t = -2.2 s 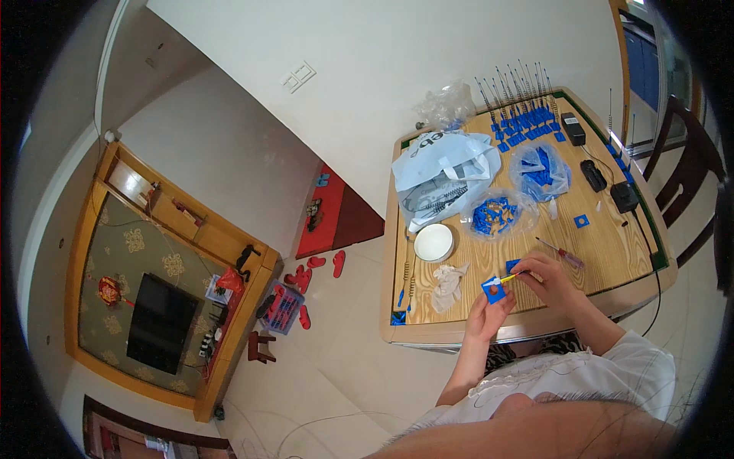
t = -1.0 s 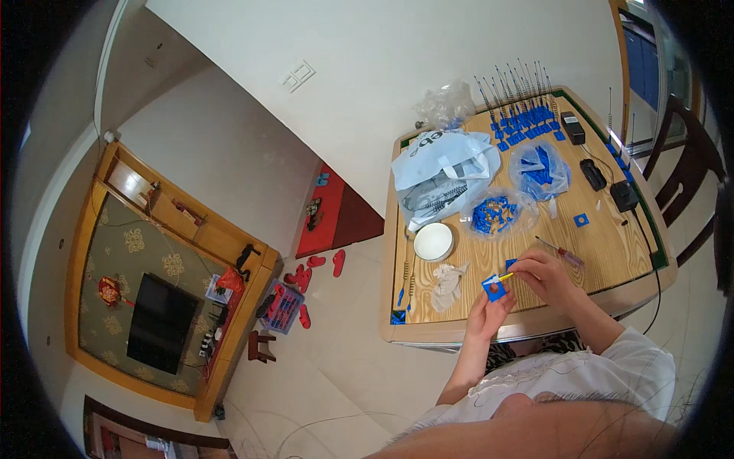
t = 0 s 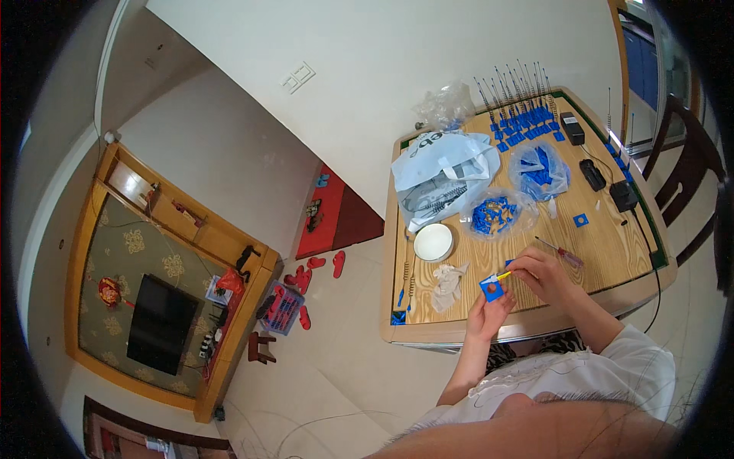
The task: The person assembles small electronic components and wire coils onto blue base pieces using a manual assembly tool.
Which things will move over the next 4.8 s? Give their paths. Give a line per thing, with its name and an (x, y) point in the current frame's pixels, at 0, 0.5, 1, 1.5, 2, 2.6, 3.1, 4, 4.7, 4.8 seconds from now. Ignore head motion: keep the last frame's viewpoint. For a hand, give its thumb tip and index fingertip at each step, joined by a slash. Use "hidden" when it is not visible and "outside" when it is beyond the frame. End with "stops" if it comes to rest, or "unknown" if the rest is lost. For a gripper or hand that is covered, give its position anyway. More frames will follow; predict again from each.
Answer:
left hand: (478, 294)/(496, 281) (479, 293)/(496, 281) (478, 292)/(493, 283) (478, 291)/(490, 283) (476, 291)/(491, 281) (474, 291)/(488, 278) (474, 291)/(489, 277) (472, 291)/(486, 279) (469, 292)/(480, 283) (470, 292)/(480, 283)

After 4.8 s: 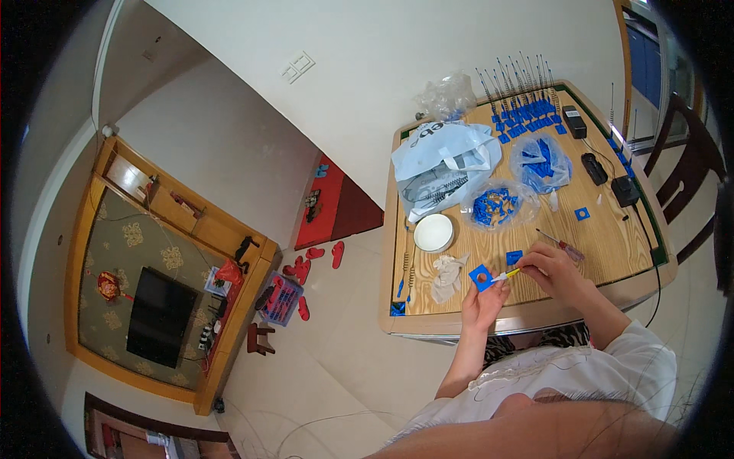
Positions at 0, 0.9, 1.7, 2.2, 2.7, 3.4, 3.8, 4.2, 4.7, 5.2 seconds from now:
small yellow glue tube: (512, 273) (510, 274) (509, 277) (508, 277) (503, 283) (500, 270) (547, 220) (586, 218) stops
blue square base piece with round hole: (482, 278) (479, 281) (478, 282) (478, 281) (480, 279) (488, 282) (485, 282) (496, 283) (502, 288) (511, 296)
left hand: (470, 284)/(481, 275) (468, 289)/(478, 277) (465, 288)/(482, 274) (467, 288)/(480, 275) (470, 287)/(481, 275) (477, 287)/(492, 274) (474, 288)/(489, 274) (483, 287)/(500, 277) (489, 290)/(509, 283) (498, 295)/(520, 292)
right hand: (526, 271)/(525, 266) (526, 272)/(524, 267) (523, 275)/(521, 269) (524, 275)/(522, 269) (516, 282)/(515, 276) (514, 270)/(510, 263) (553, 230)/(553, 223) (593, 222)/(595, 221) (556, 247)/(554, 238) (519, 283)/(500, 296)

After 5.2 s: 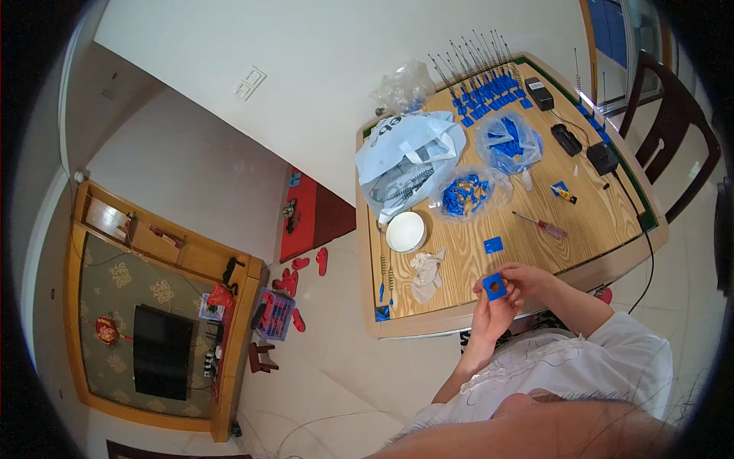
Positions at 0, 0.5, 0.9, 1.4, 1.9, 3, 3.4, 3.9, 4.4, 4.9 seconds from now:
blue square base piece with round hole: (494, 287) (496, 283) (510, 261) (519, 237) (473, 254) (465, 262) stops
blue square cover plate: (493, 246) (493, 246) (493, 246) (497, 243) (463, 260) (458, 270) (460, 274) stops
left hand: (479, 289)/(503, 282) (484, 293)/(508, 286) (492, 287)/(507, 282) (492, 248)/(492, 234) (470, 264)/(462, 251) (466, 272)/(457, 258) (466, 276)/(458, 262) stops
right hand: (501, 273)/(483, 287) (500, 267)/(481, 280) (514, 253)/(496, 262) (531, 230)/(514, 231) (476, 266)/(470, 249) (471, 277)/(458, 259) (472, 282)/(459, 263) stops

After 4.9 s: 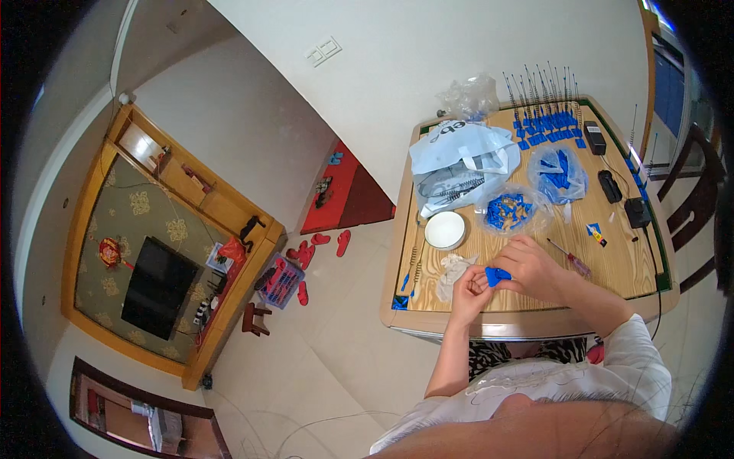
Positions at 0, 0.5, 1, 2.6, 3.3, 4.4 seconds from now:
blue square base piece with round hole: (499, 274) (499, 274) (499, 275) (498, 277) (495, 277) (492, 304)
blue square cover plate: (495, 278) (494, 277) (494, 279) (494, 279) (494, 279) (492, 304)
left hand: (494, 286)/(489, 270) (493, 287)/(488, 271) (493, 288)/(488, 273) (495, 287)/(491, 273) (494, 288)/(489, 273) (480, 308)/(498, 297)
right hand: (503, 290)/(496, 268) (502, 291)/(495, 269) (502, 292)/(495, 270) (502, 290)/(496, 271) (503, 295)/(494, 267) (504, 317)/(492, 294)

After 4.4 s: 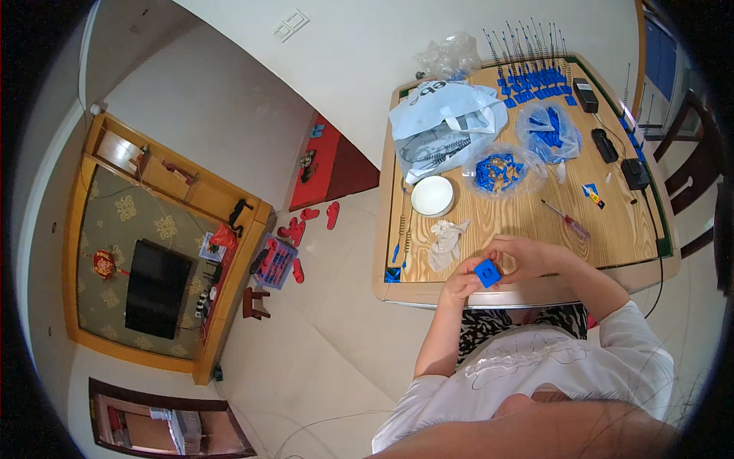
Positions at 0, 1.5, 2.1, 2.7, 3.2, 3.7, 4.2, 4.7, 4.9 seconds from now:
blue square base piece with round hole: (487, 273) (493, 238) (494, 240) (498, 243) stops
blue square cover plate: (487, 274) (493, 239) (494, 241) (498, 244) stops
left hand: (475, 278)/(494, 265) (484, 247)/(494, 238) (486, 247)/(495, 239) stops
right hand: (501, 287)/(487, 263) (528, 227)/(530, 234) (534, 225)/(529, 218) (534, 222)/(529, 220) (533, 225)/(529, 220) stops

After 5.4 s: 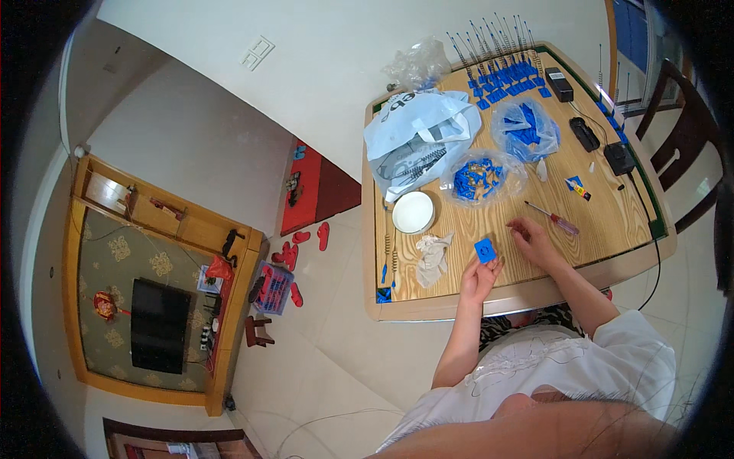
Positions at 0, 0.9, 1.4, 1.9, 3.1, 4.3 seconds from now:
blue square base piece with round hole: (485, 251) (487, 251) (487, 250) (487, 250) (489, 248) (500, 232)
blue square cover plate: (485, 251) (487, 252) (487, 252) (487, 251) (489, 248) (500, 233)
left hand: (477, 257)/(486, 246) (478, 257)/(487, 244) (478, 256)/(488, 246) (478, 257)/(486, 247) (480, 255)/(489, 243) (480, 256)/(474, 271)
right hand: (514, 232)/(512, 226) (518, 229)/(512, 225) (517, 231)/(513, 225) (513, 232)/(513, 230) (496, 263)/(495, 235) (528, 210)/(530, 219)

